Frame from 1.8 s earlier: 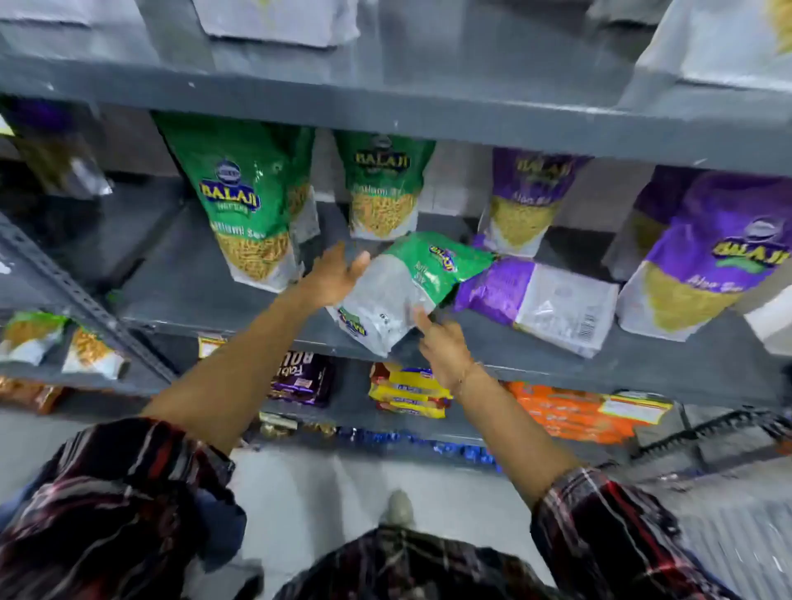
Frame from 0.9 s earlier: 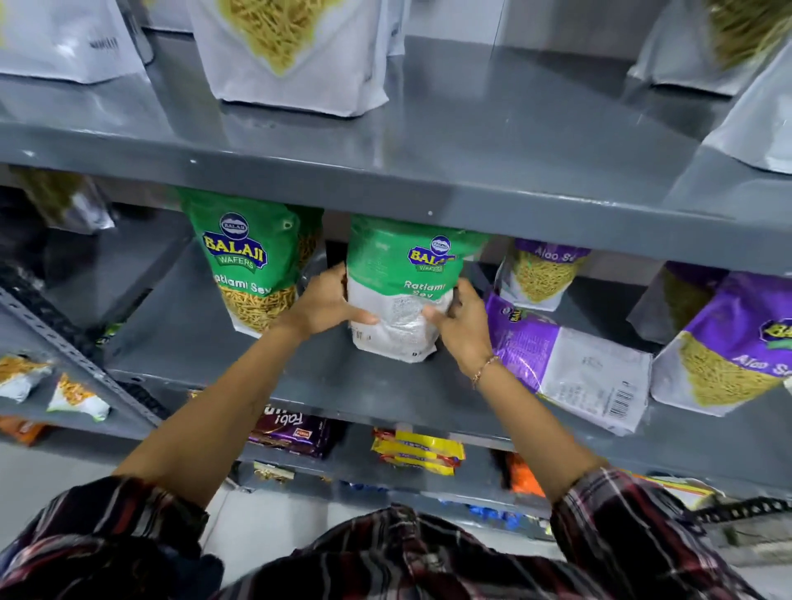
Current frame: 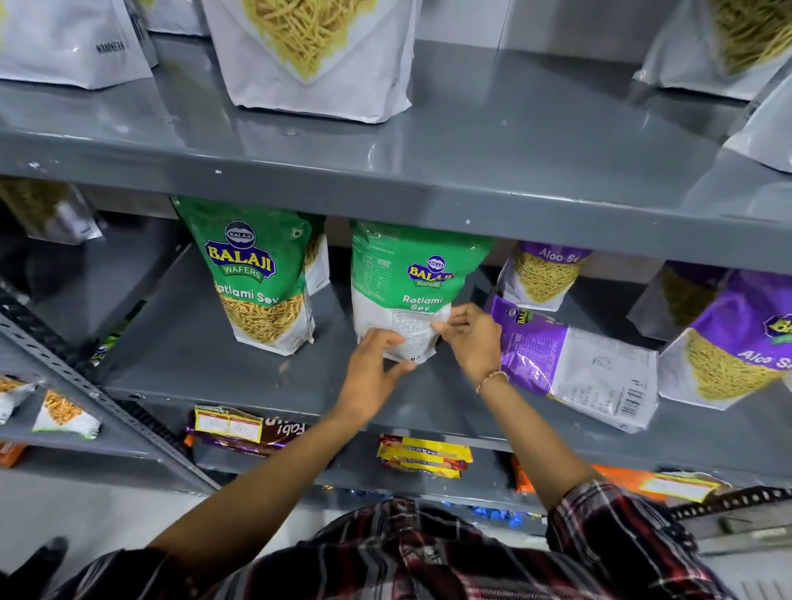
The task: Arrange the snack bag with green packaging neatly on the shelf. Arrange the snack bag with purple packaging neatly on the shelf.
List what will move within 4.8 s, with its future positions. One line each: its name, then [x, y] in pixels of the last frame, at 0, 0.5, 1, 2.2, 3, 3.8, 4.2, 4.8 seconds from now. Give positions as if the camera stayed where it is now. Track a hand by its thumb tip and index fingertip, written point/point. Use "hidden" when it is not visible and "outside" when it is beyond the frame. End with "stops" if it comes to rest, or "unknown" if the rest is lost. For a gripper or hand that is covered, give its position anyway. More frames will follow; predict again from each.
purple Aloo Sev snack bag: [574, 362] [574, 362] [574, 362] [552, 359] [583, 307] [608, 316] [591, 313] [579, 308]
left hand: [413, 364]/[398, 345] [386, 353]/[375, 335] [356, 315]/[358, 316] [547, 378]/[538, 375] [547, 319]/[546, 296] [603, 368]/[570, 334] [547, 325]/[541, 313] [568, 366]/[530, 328]
right hand: [433, 324]/[444, 319] [384, 354]/[380, 348] [437, 326]/[447, 300] [594, 345]/[593, 346] [605, 341]/[619, 322] [583, 388]/[589, 366] [587, 372]/[610, 361] [571, 369]/[579, 332]

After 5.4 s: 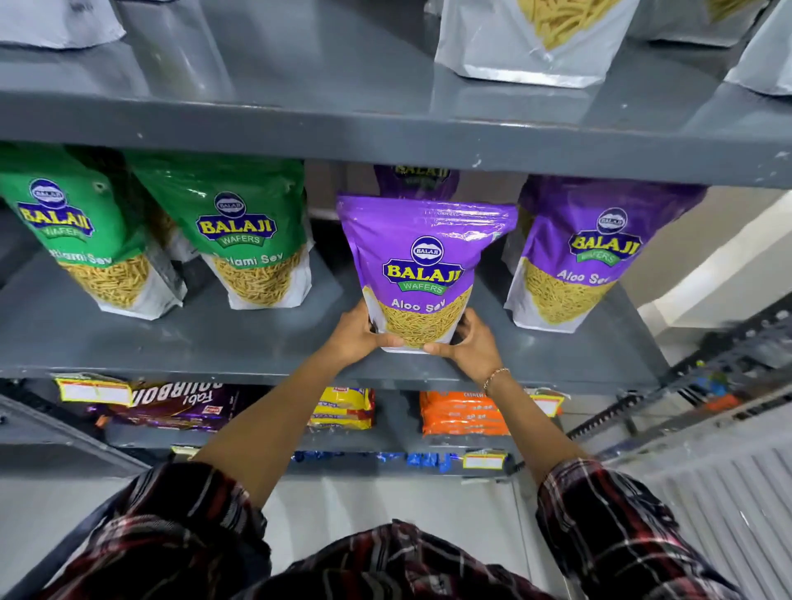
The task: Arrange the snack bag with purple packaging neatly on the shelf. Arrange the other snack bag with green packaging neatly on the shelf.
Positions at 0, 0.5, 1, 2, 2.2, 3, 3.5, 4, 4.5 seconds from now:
green Ratlami Sev snack bag: [244, 233] [244, 233] [244, 233] [244, 233] [244, 233] [244, 233] [244, 233] [244, 237] [243, 284]
purple Aloo Sev snack bag: [421, 270] [413, 286] [419, 302] stops
purple Aloo Sev snack bag: [587, 254] [587, 254] [587, 254] [600, 281] [604, 294] [605, 317] stops
left hand: [407, 341]/[392, 306] [399, 354]/[383, 317] [506, 383]/[506, 362] [552, 357]/[519, 326] [558, 370]/[525, 337] [393, 374]/[394, 378] [242, 308]/[203, 265] [240, 310]/[235, 272] [232, 360]/[228, 320]
right hand: [423, 349]/[443, 314] [414, 361]/[436, 321] [558, 351]/[570, 352] [590, 362]/[596, 327] [595, 376]/[602, 339] [441, 419]/[442, 420] [287, 310]/[322, 279] [272, 312]/[301, 279] [266, 360]/[301, 325]

